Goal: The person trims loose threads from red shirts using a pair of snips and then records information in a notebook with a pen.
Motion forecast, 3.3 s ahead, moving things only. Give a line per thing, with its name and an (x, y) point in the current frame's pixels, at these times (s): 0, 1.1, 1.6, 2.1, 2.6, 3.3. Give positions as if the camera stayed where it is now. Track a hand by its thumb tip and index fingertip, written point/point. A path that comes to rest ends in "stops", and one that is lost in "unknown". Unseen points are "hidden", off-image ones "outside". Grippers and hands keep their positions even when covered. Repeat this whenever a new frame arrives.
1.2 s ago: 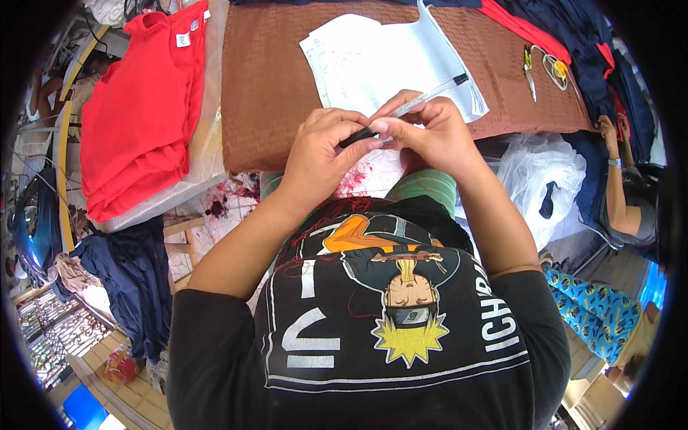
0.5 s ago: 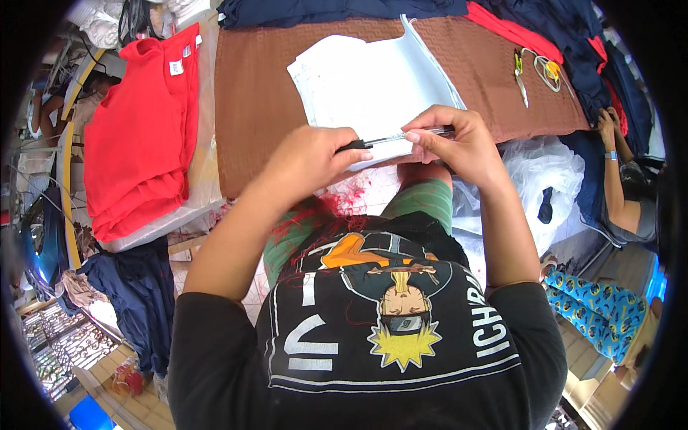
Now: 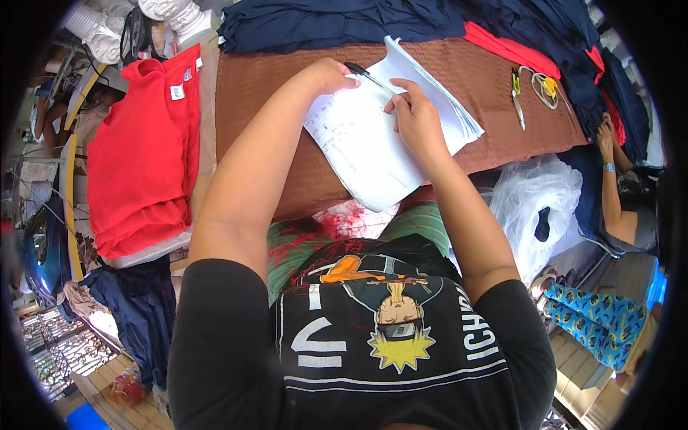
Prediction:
clear pen with black cap: (383, 86) (366, 106) hidden hidden hidden hidden
white paper notebook: (385, 127) (365, 129) (408, 109) (342, 111) (366, 73) (199, 26)
left hand: (360, 87)/(348, 84) (324, 75)/(313, 90) (328, 83)/(334, 79) (328, 104)/(330, 93) (351, 100)/(363, 69) (189, 45)/(192, 33)
right hand: (397, 98)/(391, 84) (378, 126)/(383, 105) (406, 139)/(415, 108) (385, 203)/(444, 122) (391, 176)/(375, 127) (359, 136)/(354, 101)

